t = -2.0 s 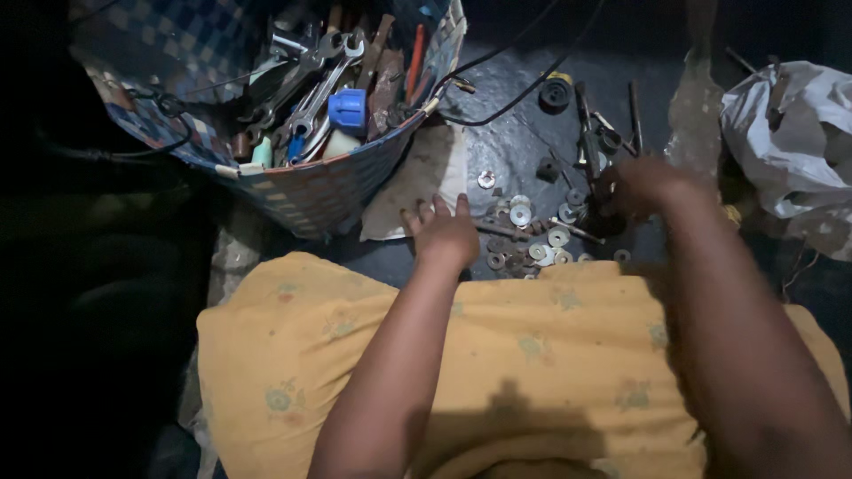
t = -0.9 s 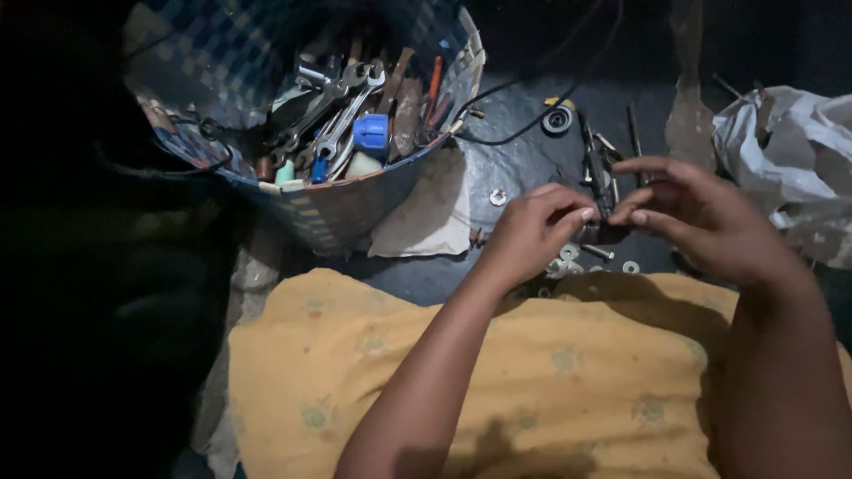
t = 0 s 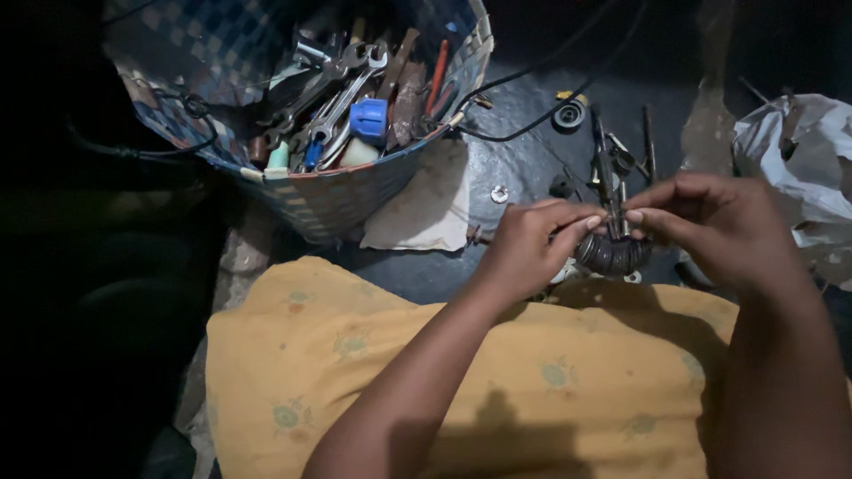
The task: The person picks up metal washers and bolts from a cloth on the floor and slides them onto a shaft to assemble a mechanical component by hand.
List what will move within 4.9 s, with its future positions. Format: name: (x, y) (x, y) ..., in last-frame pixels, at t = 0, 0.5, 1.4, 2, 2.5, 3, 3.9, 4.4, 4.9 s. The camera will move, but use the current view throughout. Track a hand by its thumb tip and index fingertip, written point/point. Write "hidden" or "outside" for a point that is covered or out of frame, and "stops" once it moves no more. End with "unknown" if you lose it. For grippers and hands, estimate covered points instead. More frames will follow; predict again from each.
stack of metal washers on a wire: (612, 255) (610, 259) (611, 262) (615, 268) (620, 270) (593, 252) (592, 250) (585, 254) (592, 259)
left hand: (588, 224)/(599, 211) (585, 226)/(599, 210) (584, 224)/(597, 211) (588, 229)/(602, 204) (594, 231)/(610, 212) (577, 215)/(597, 200) (568, 208)/(586, 193) (574, 214)/(592, 198) (575, 219)/(595, 205)
right hand: (641, 216)/(632, 207) (637, 217)/(625, 207) (639, 224)/(625, 217) (637, 225)/(624, 216) (639, 228)/(627, 220) (650, 194)/(620, 206) (617, 255)/(602, 255) (630, 268)/(618, 244) (720, 169)/(719, 176)

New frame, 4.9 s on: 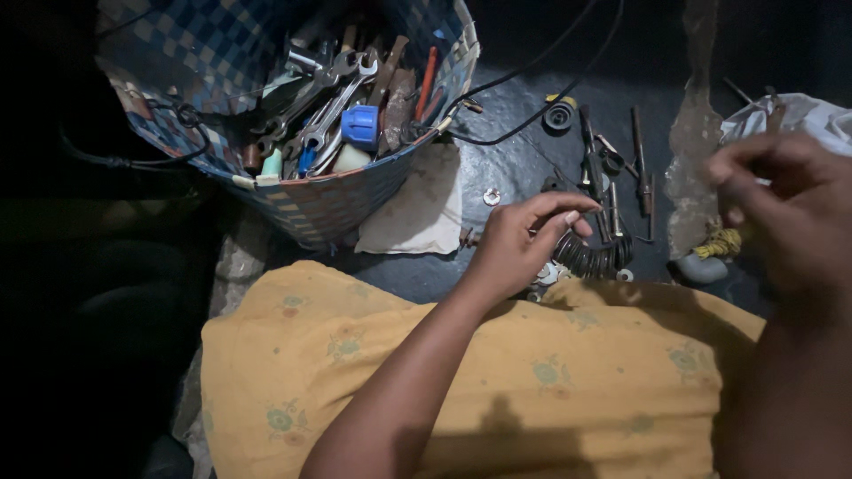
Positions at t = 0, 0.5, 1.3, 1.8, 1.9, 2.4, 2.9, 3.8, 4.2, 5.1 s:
left hand: (572, 216)/(592, 202) (572, 222)/(598, 207) (575, 212)/(591, 198) (571, 213)/(569, 191) (573, 212)/(568, 188) (576, 213)/(564, 190) (568, 206)/(551, 183) (566, 201)/(548, 182) (566, 200)/(547, 178) (565, 204)/(573, 193)
right hand: (715, 165)/(714, 172) (620, 252)/(622, 244) (612, 220)/(614, 200) (598, 217)/(602, 208) (595, 218)/(606, 205) (607, 227)/(616, 207) (619, 218)/(603, 192) (627, 210)/(613, 198) (628, 213)/(613, 201) (614, 218)/(603, 203)

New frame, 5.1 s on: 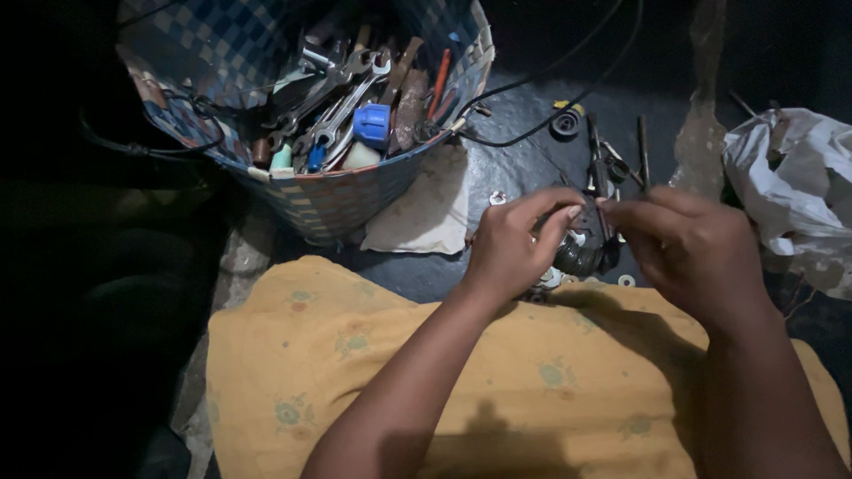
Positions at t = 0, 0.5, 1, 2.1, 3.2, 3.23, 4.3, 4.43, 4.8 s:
stack of metal washers on a wire: (580, 257) (577, 258) (576, 265) (577, 226) (573, 206) (572, 209) (584, 230) (602, 247) (587, 238)
left hand: (571, 209)/(579, 199) (561, 228)/(576, 205) (570, 224)/(577, 209) (544, 183)/(550, 177) (515, 178)/(518, 176) (516, 179)/(519, 177) (536, 210)/(553, 183) (539, 216)/(560, 190) (536, 220)/(556, 191)
right hand: (617, 225)/(608, 210) (614, 236)/(602, 223) (607, 243)/(602, 229) (644, 207)/(640, 205) (668, 187)/(667, 181) (668, 187)/(667, 180) (655, 224)/(652, 210) (650, 234)/(643, 219) (655, 225)/(646, 213)

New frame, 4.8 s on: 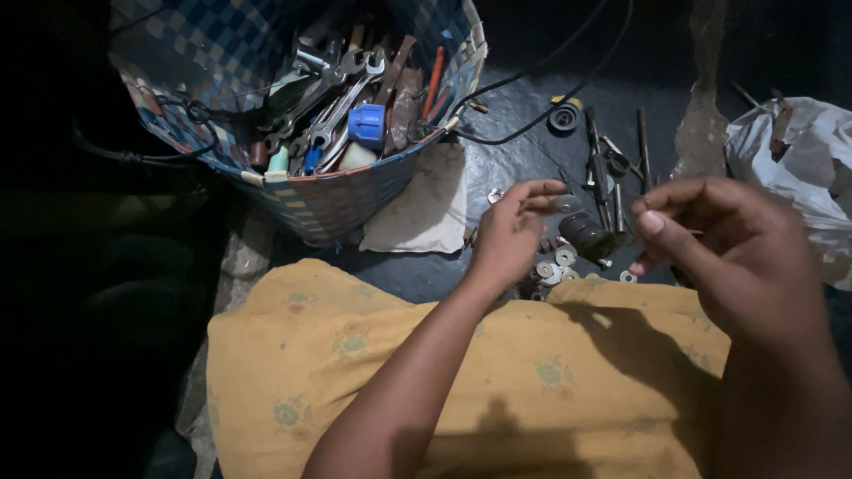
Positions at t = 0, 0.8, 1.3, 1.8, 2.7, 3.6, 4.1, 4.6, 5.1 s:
stack of metal washers on a wire: (586, 236) (576, 264) (608, 234) (637, 221) (644, 211) (647, 204) (653, 204) (648, 210) (611, 257)
long rusty bolt with washer and nut: hidden hidden hidden hidden hidden (494, 237) (507, 238) (459, 198) (456, 218)
left hand: (535, 219)/(555, 190) (565, 203)/(582, 212) (539, 220)/(550, 217) (525, 230)/(532, 217) (527, 226)/(531, 215) (561, 299)/(545, 250) (486, 228)/(486, 226) (440, 196)/(441, 208) (487, 217)/(487, 219)
right hand: (652, 222)/(643, 210) (662, 267)/(645, 270) (683, 228)/(667, 235) (689, 182)/(670, 187) (685, 164)/(667, 166) (676, 164)/(662, 161) (679, 163)/(663, 166) (668, 170)/(653, 170) (597, 216)/(593, 227)

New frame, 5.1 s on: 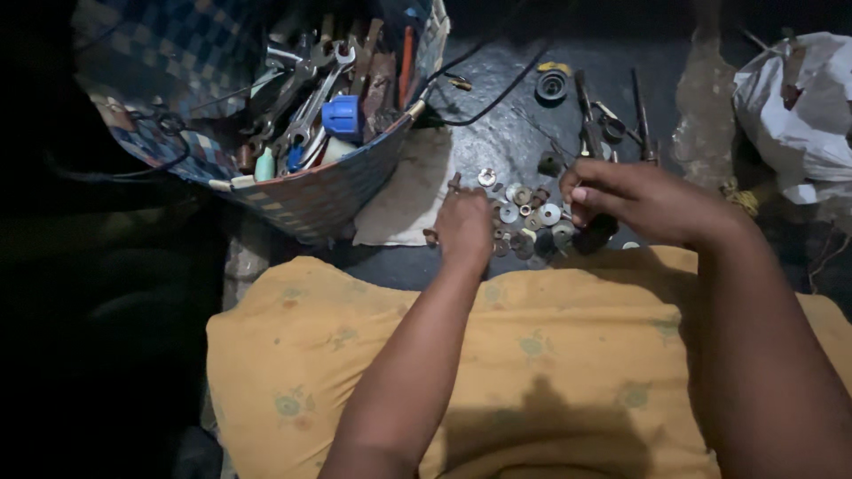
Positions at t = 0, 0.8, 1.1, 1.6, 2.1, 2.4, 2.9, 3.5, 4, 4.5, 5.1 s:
stack of metal washers on a wire: (594, 234) (587, 238) (587, 238) (577, 232) (557, 212) (542, 208) (528, 205) (559, 214) (560, 229) (567, 234) (571, 231)
left hand: (477, 204)/(478, 206) (533, 200)/(539, 183) (540, 199)/(544, 183) (550, 190)/(552, 183) (537, 178)/(540, 169) (534, 170)/(534, 162) (473, 158)/(480, 153) (515, 194)/(523, 199) (526, 227)/(533, 242) (536, 234)/(539, 253) (543, 230)/(547, 248)
right hand: (576, 194)/(575, 206) (563, 201)/(563, 205) (559, 197)/(567, 198) (552, 198)/(559, 187) (566, 208)/(551, 191) (556, 192)/(543, 185) (572, 182)/(555, 186) (596, 153)/(584, 155) (582, 158)/(572, 162) (587, 162)/(575, 165) (591, 156)/(578, 161)

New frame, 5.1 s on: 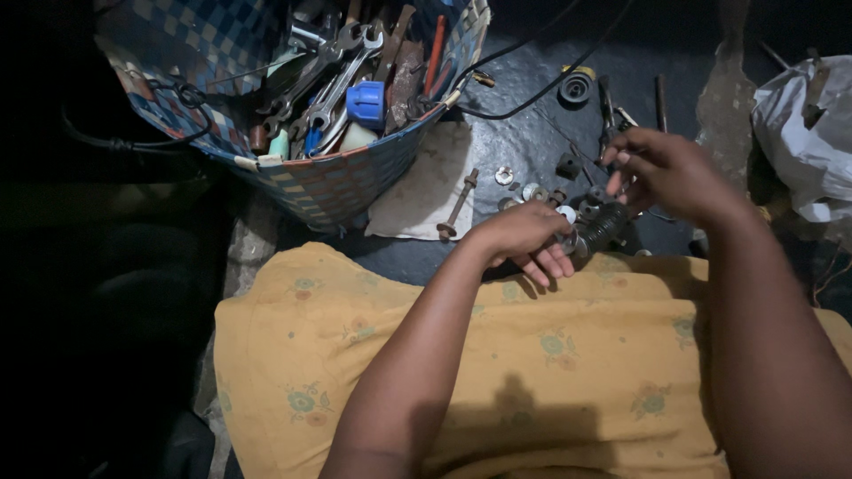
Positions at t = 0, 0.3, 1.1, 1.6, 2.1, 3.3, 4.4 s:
stack of metal washers on a wire: (595, 229) (598, 229) (592, 228) (591, 227) (590, 227) (625, 240) (601, 364)
left hand: (566, 226)/(568, 246) (569, 223)/(574, 248) (577, 198)/(574, 251) (576, 198)/(570, 248) (576, 197)/(571, 246) (609, 210)/(604, 256) (523, 214)/(524, 203)
right hand: (623, 154)/(608, 158) (625, 152)/(611, 157) (622, 152)/(608, 156) (627, 149)/(611, 155) (629, 148)/(614, 157) (616, 158)/(600, 163) (587, 286)/(570, 295)

